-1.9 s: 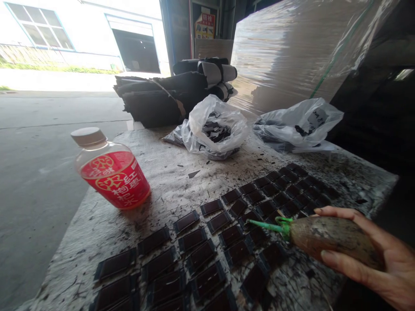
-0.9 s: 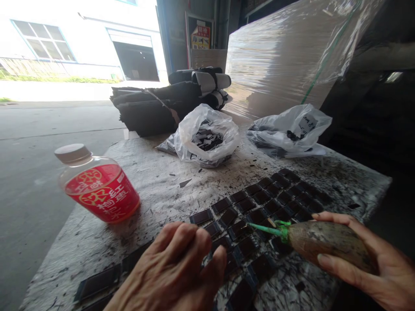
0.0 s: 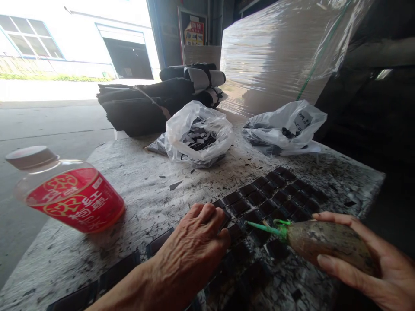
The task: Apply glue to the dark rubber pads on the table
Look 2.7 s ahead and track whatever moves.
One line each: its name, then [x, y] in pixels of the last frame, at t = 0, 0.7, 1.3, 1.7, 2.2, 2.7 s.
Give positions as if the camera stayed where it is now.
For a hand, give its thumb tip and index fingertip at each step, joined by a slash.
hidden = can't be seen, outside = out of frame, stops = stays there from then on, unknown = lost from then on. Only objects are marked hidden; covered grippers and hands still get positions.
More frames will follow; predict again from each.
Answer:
glue squeeze bottle with green nozzle: [324, 243] [325, 240] [329, 237] [336, 234] [339, 234] [340, 229]
left hand: [225, 248]/[224, 249] [238, 230]/[243, 228] [240, 230]/[242, 230] [240, 229]/[240, 233] [247, 226]/[242, 235] [245, 229]/[246, 234]
right hand: [320, 251]/[317, 219] [323, 250]/[321, 219] [327, 245]/[325, 216] [332, 238]/[330, 212] [334, 235]/[331, 212] [340, 233]/[336, 212]

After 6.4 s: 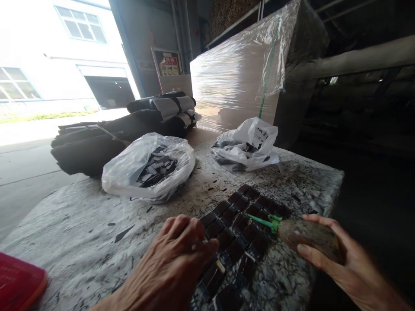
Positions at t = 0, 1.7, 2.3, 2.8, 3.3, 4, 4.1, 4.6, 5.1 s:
glue squeeze bottle with green nozzle: [305, 237] hidden [308, 229] [306, 225] [308, 222] [310, 217] [310, 217] [311, 216] [311, 211]
left hand: [210, 245]/[220, 246] [232, 224]/[240, 229] [231, 217]/[248, 218] [238, 217]/[249, 218] [239, 216]/[252, 219] [245, 216]/[253, 219] stops

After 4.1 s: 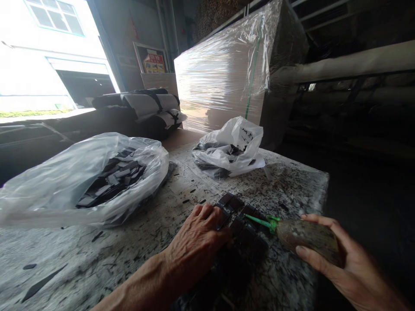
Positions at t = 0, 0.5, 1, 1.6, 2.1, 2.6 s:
glue squeeze bottle with green nozzle: [303, 238] [303, 236] [303, 231] [304, 229] [305, 227] [303, 219]
left hand: [223, 241]/[235, 243] [222, 241]/[235, 242] [224, 241]/[233, 243] [224, 227]/[236, 229] [234, 220]/[241, 220] [235, 221]/[241, 220]
right hand: [301, 241]/[303, 221] [300, 237]/[304, 218] [300, 231]/[305, 214] [302, 232]/[307, 215] [303, 230]/[307, 213] [300, 221]/[305, 205]

